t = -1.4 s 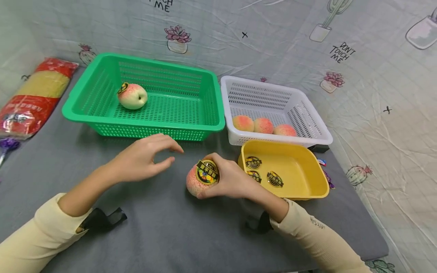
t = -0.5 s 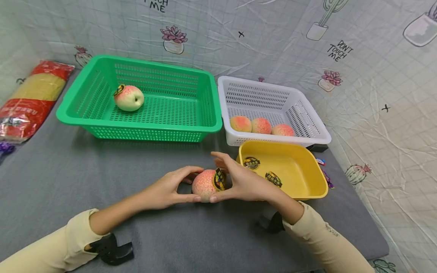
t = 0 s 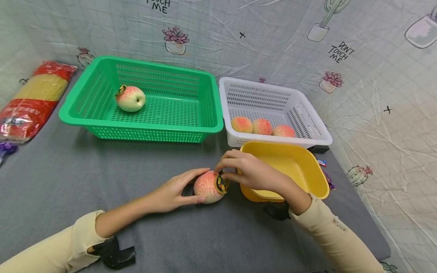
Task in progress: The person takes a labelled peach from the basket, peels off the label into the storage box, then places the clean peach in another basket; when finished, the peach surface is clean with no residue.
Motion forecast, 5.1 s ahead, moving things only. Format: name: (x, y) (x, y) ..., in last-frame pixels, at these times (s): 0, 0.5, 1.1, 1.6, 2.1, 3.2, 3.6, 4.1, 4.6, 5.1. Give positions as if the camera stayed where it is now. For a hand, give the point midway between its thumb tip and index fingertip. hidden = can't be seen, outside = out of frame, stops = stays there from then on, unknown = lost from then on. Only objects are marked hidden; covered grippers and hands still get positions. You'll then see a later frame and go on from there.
pink and cream peach: (209, 187) (210, 187) (210, 186) (211, 187) (210, 188) (279, 109) (276, 112) (272, 117) stops
round black and yellow label: (222, 183) (252, 156) (275, 165) stops
left hand: (206, 184) (206, 184) (205, 184) (204, 184) (168, 136) (155, 128) (155, 130) (154, 130) (155, 130) (128, 111)
right hand: (217, 178) (261, 155) (283, 167) (267, 159) (207, 189) (274, 107) (272, 110) (269, 117) (273, 114) (257, 87)

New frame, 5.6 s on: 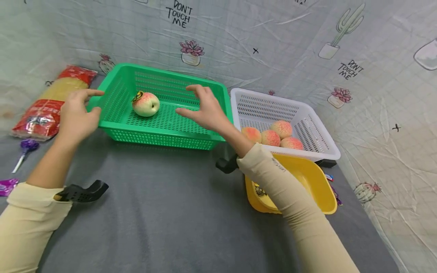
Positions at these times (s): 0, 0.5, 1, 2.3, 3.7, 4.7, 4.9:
pink and cream peach: (146, 105) (142, 103) (142, 106) (153, 99) (216, 197) (219, 194) (219, 193)
round black and yellow label: (138, 96) (136, 98) (138, 99) (150, 96) (216, 197) (250, 195) (293, 174)
left hand: (96, 98) (95, 102) (95, 104) (97, 101) (217, 194) (223, 195) (222, 193)
right hand: (180, 98) (132, 99) (136, 103) (147, 99) (231, 193) (255, 202) (294, 185)

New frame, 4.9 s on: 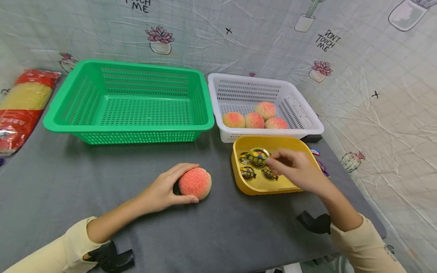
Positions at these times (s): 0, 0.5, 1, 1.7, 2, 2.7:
pink and cream peach: (195, 184) (196, 183) (196, 184) (195, 184) (194, 188) (238, 120)
round black and yellow label: (258, 158) (288, 171) stops
left hand: (197, 183) (197, 183) (197, 183) (193, 180) (187, 168) (143, 132)
right hand: (267, 167) (295, 175) (286, 162) (192, 187) (190, 191) (233, 121)

